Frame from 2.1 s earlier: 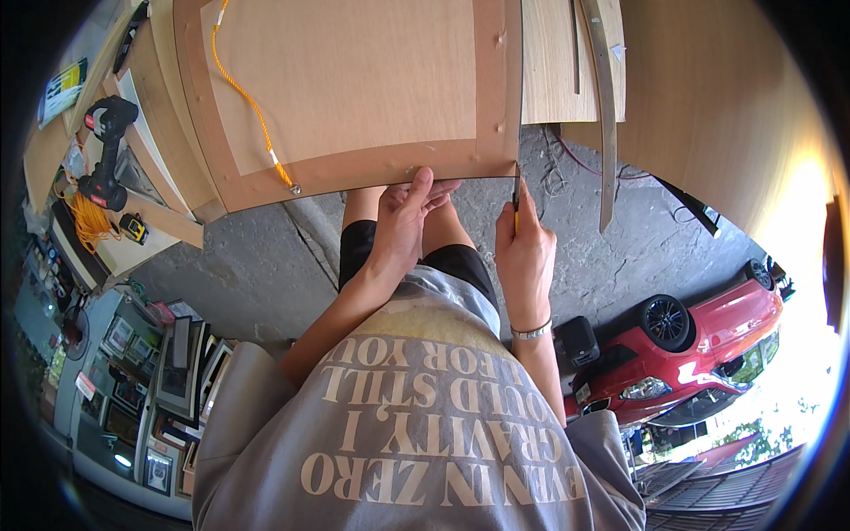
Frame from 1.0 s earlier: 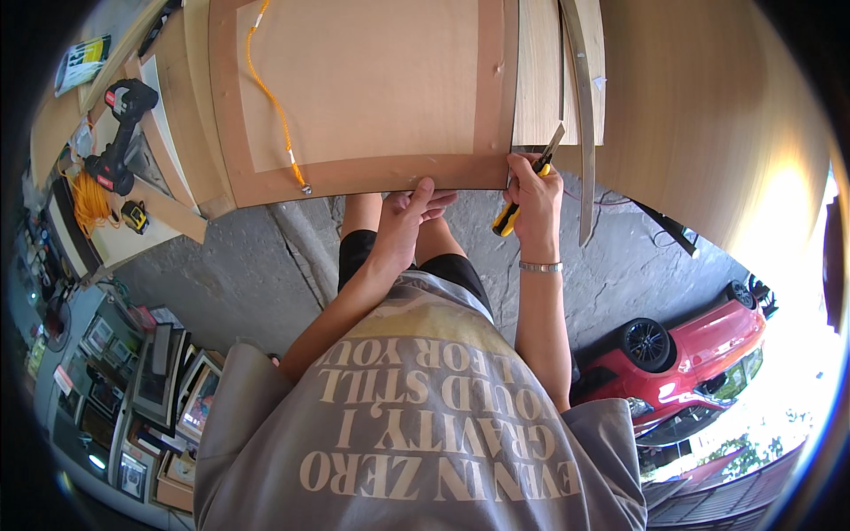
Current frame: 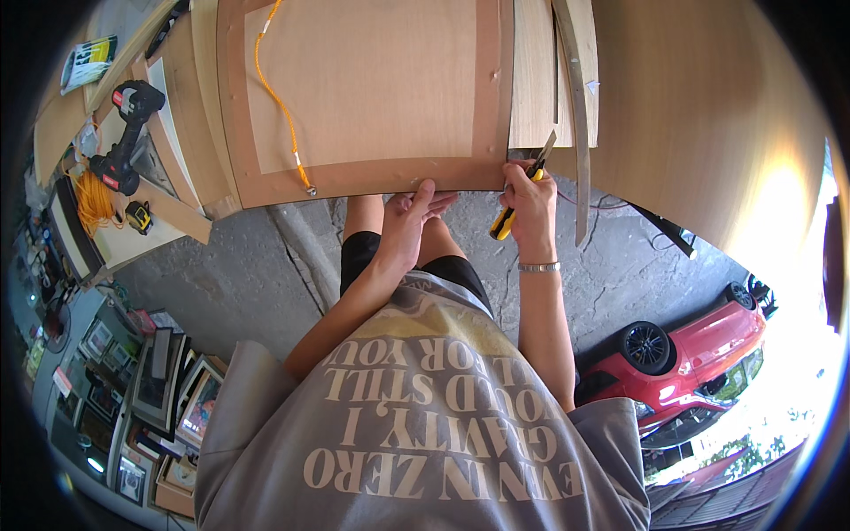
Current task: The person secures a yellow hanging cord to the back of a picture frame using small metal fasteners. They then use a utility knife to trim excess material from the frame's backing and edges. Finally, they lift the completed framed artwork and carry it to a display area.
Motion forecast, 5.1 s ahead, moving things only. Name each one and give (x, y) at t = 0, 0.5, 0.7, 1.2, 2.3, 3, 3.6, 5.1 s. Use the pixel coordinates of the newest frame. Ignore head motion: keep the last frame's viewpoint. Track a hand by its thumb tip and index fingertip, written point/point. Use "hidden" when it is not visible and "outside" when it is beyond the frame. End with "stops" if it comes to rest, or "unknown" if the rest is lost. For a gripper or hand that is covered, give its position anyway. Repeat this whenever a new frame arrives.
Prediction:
yellow utility knife: (522, 194) (522, 196) (522, 183) (532, 273) (534, 191) outside stops
left hand: (427, 182)/(444, 183) (427, 182)/(444, 183) (427, 182)/(444, 183) (429, 183)/(447, 188) (153, 200)/(153, 211) (245, 126)/(216, 106) (271, 126)/(228, 95) (419, 128)/(388, 38)
right hand: (507, 164)/(510, 169) (510, 168)/(509, 168) (511, 170)/(515, 166) (519, 251)/(524, 248) (557, 117)/(552, 116) (522, 19)/(529, 26) (497, 1)/(514, 11) (501, 31)/(522, 34)

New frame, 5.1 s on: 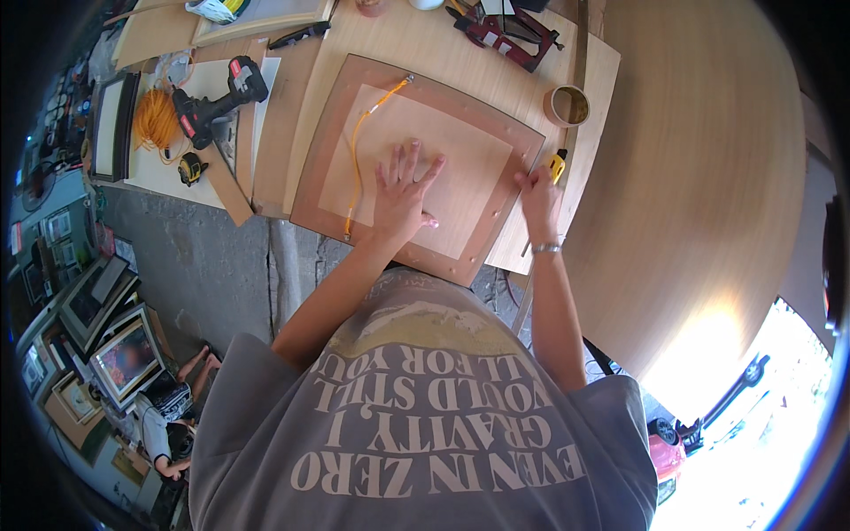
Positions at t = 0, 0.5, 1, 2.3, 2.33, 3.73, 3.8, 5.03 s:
right hand: (517, 177)/(530, 183) (496, 211)/(512, 212) (479, 241)/(496, 245) (502, 181)/(547, 181) (505, 175)/(550, 176) (464, 274)/(493, 258) (462, 272)/(491, 256) (481, 237)/(521, 231)

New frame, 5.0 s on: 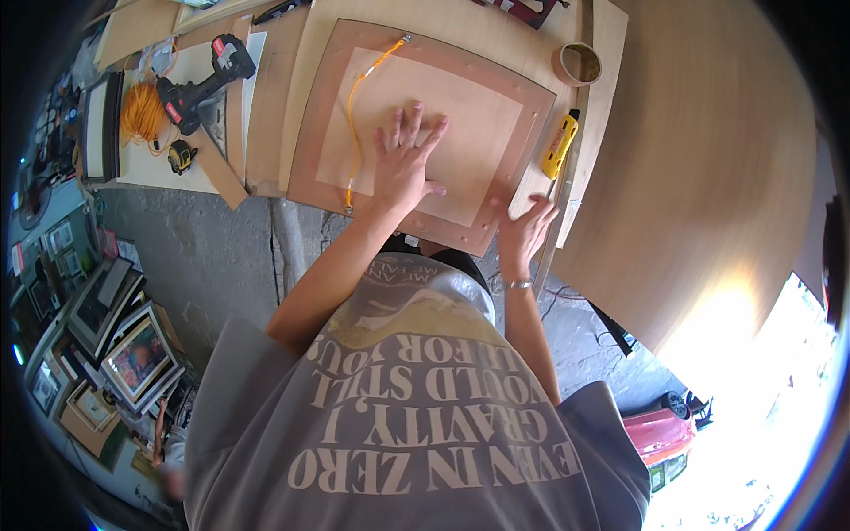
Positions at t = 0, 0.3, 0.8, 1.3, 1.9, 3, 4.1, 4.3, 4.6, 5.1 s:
right hand: (492, 204)/(534, 197) (525, 144)/(573, 141) (537, 102)/(578, 99) (520, 139)/(559, 132) (484, 244)/(484, 249) (481, 252)/(481, 238) (531, 213)/(536, 217) (563, 182)/(566, 187) (552, 172)/(557, 179) (536, 181)/(543, 188)

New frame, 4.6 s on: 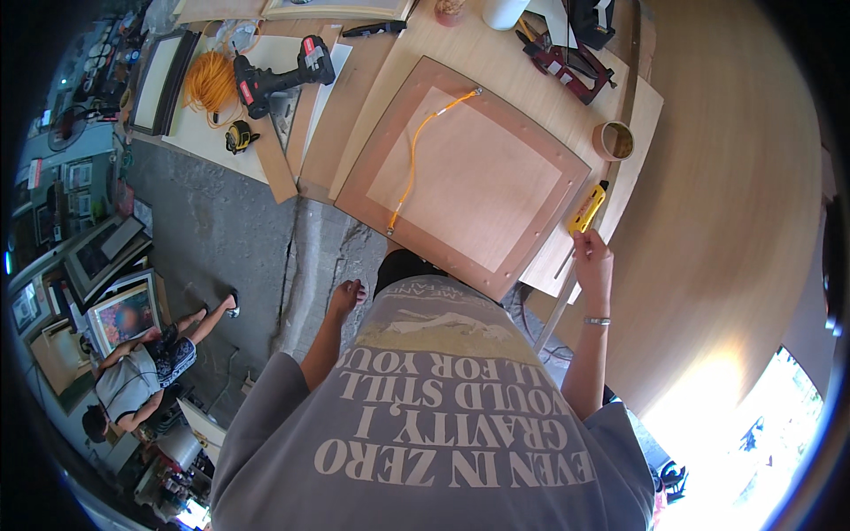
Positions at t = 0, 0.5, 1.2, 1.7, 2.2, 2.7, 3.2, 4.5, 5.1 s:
roll of brown tape: (612, 141) (612, 141) (612, 141) (624, 144) (554, 212) (497, 261) (460, 312) (529, 312) (530, 308)
left hand: (359, 279)/(362, 291) (379, 251)/(381, 260) (418, 254)/(417, 255) (390, 268)/(392, 271) (457, 229)/(464, 219) (469, 253)/(466, 244) (429, 294)/(425, 293) (419, 238)/(405, 227) (419, 239)/(400, 232)
right hand: (576, 233)/(579, 240) (561, 239)/(565, 247) (578, 198)/(582, 200) (625, 159)/(627, 152) (560, 237)/(563, 229) (507, 284)/(513, 276) (463, 310)/(481, 318) (528, 303)/(537, 308) (528, 301)/(541, 306)

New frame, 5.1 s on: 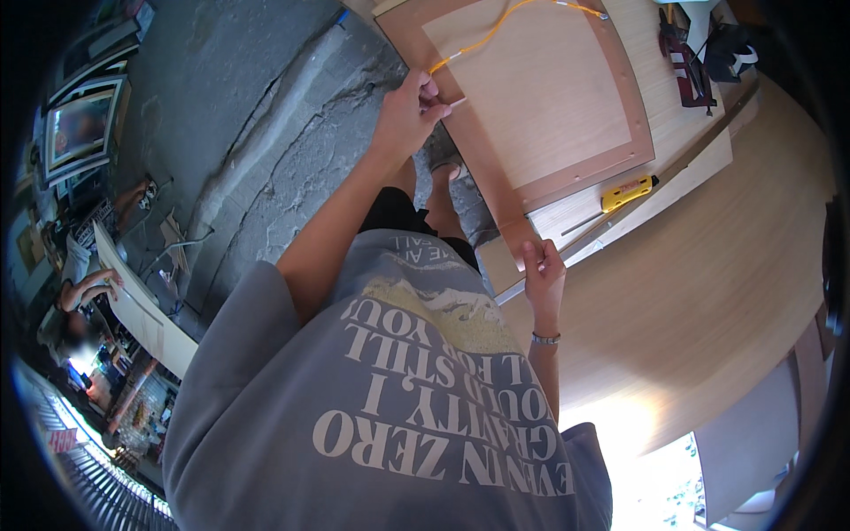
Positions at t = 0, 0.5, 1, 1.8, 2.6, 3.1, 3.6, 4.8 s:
roll of brown tape: (530, 251) (530, 250) (530, 250) (527, 250) (522, 248) (523, 249) (512, 238) hidden
left hand: (447, 109)/(430, 90) (447, 110)/(429, 92) (455, 111)/(418, 90) (461, 94)/(453, 101) (459, 93)/(450, 101) (459, 93)/(450, 100) (490, 140)/(457, 109) (446, 101)/(444, 111)
right hand: (526, 243)/(532, 256) (527, 241)/(535, 257) (528, 240)/(535, 256) (523, 243)/(529, 255) (518, 241)/(522, 254) (519, 244)/(524, 255) (510, 234)/(516, 233) (459, 197)/(470, 161)

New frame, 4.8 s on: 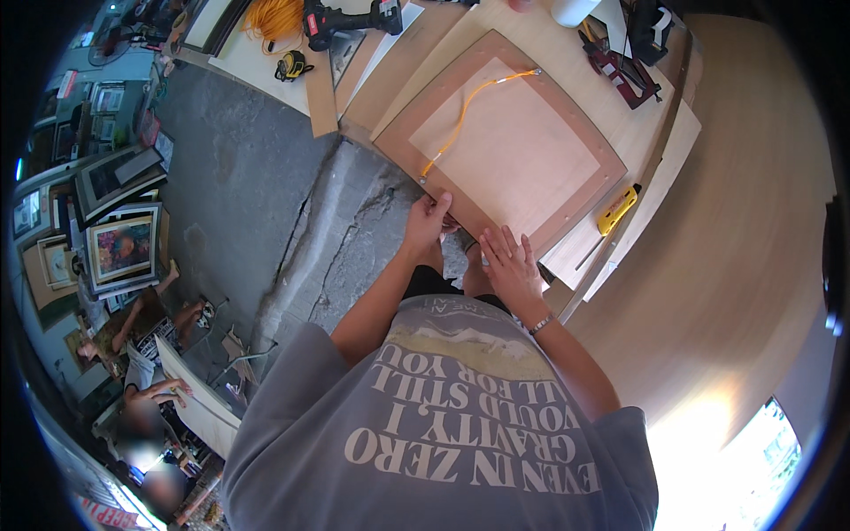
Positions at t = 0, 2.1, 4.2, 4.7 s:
yellow utility knife: (618, 210) (534, 298) (640, 243) (646, 165)
roll of brown tape: hidden (536, 282) (638, 212) (646, 123)
left hand: (448, 193)/(451, 201) (485, 257)/(517, 253) (494, 289)/(526, 267) (450, 208)/(427, 201)
right hand: (483, 268)/(481, 236) (520, 296)/(537, 296) (651, 220)/(641, 225) (665, 129)/(650, 142)

